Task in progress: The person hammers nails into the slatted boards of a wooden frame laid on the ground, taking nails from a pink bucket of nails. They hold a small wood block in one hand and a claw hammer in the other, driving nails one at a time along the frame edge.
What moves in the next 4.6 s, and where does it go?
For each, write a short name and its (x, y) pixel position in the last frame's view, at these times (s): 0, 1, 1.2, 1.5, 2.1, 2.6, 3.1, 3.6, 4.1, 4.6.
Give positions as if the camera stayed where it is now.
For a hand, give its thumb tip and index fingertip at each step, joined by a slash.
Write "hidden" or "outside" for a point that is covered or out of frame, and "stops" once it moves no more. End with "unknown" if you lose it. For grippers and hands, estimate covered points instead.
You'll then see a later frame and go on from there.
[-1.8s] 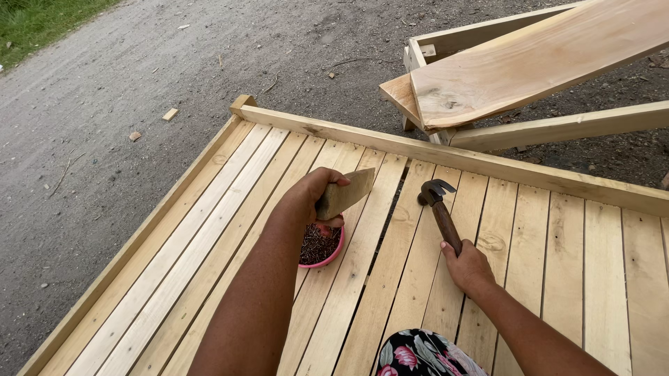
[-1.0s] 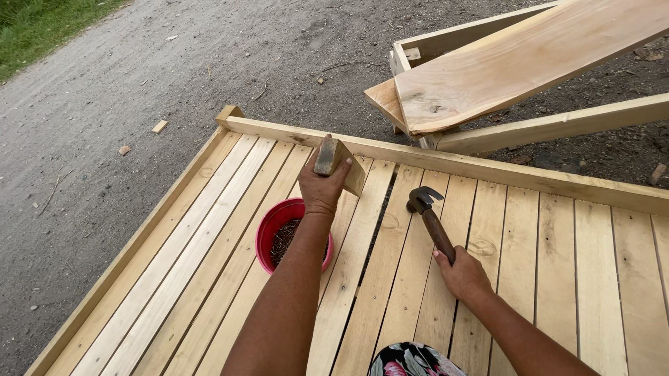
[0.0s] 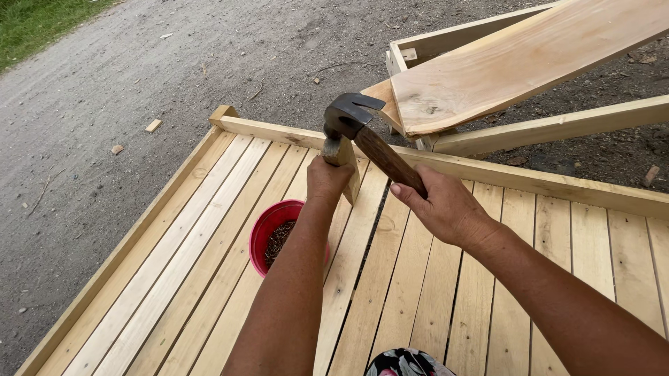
claw hammer with wooden handle: (378, 149) (383, 158) (391, 153) (393, 140) (383, 158) (399, 132) (417, 92) (416, 101) (406, 133) (405, 154)
left hand: (351, 168)/(339, 163) (358, 174)/(348, 171) (358, 175)/(349, 172) (356, 174)/(347, 168) (359, 176)/(350, 173) (361, 175)/(351, 170) (362, 177)/(351, 172) (364, 180)/(355, 173) (364, 182)/(355, 176) (363, 166)/(351, 159)
right hand: (390, 182)/(405, 188) (395, 186)/(409, 188) (406, 190)/(419, 205) (401, 187)/(415, 194) (400, 189)/(413, 194) (408, 182)/(418, 186) (426, 152)/(430, 166) (434, 158)/(436, 172) (425, 172)/(432, 186) (426, 186)/(440, 202)

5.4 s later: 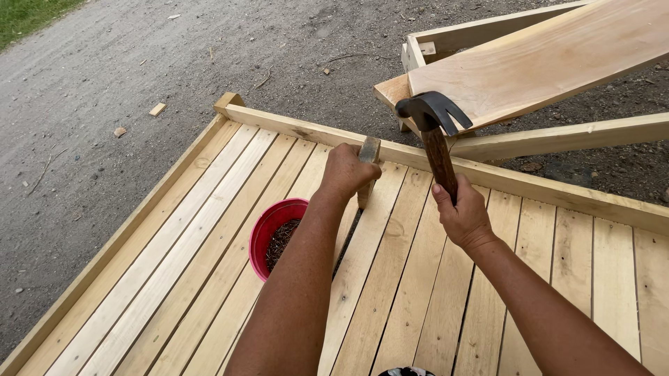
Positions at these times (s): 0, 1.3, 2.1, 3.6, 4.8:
claw hammer with wooden handle: (437, 149) (424, 181) (423, 203) (399, 224) (400, 227)
wedge-shaped wood block: (368, 170) (369, 170) (371, 184) (361, 209) (354, 205)
left hand: (378, 174)/(369, 159) (377, 172)/(369, 161) (393, 172)/(379, 152) (369, 202)/(364, 217) (368, 187)/(362, 206)
right hand: (432, 187)/(441, 194) (431, 198)/(443, 214) (426, 220)/(439, 233) (401, 239)/(409, 257) (398, 243)/(406, 267)

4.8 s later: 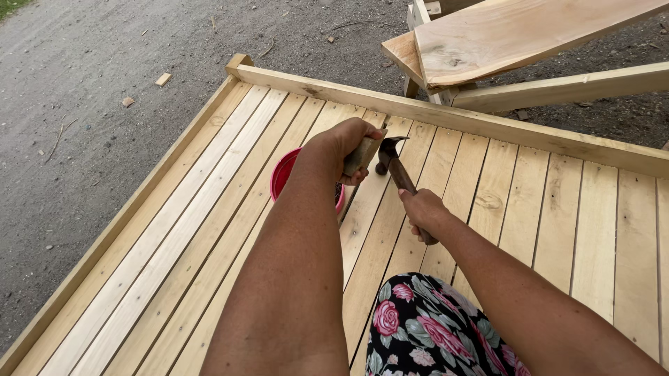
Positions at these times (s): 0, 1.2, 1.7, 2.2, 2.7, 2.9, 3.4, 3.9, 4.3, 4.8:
claw hammer with wooden handle: (403, 181) (411, 189) (406, 187) (408, 188) (390, 49) (375, 95) (378, 107) (413, 108) (403, 130) (394, 172)
wedge-shaped wood block: (363, 155) (332, 159) (334, 116) (337, 113) (336, 112) (341, 121) (344, 123) (333, 119) (328, 118) (338, 116)
left hand: (376, 137)/(370, 156) (338, 144)/(329, 160) (334, 117)/(324, 100) (340, 114)/(327, 115) (340, 110)/(324, 112) (344, 115)/(331, 117) (350, 120)/(337, 120) (336, 119)/(322, 117) (329, 118)/(318, 115) (346, 112)/(330, 109)
right hand: (402, 195)/(409, 218) (416, 197)/(420, 219) (411, 197)/(415, 215) (413, 199)/(418, 220) (391, 123)/(405, 109) (394, 148)/(406, 134) (399, 162)/(409, 148) (423, 159)/(434, 139) (408, 178)/(419, 171) (408, 207)/(415, 197)

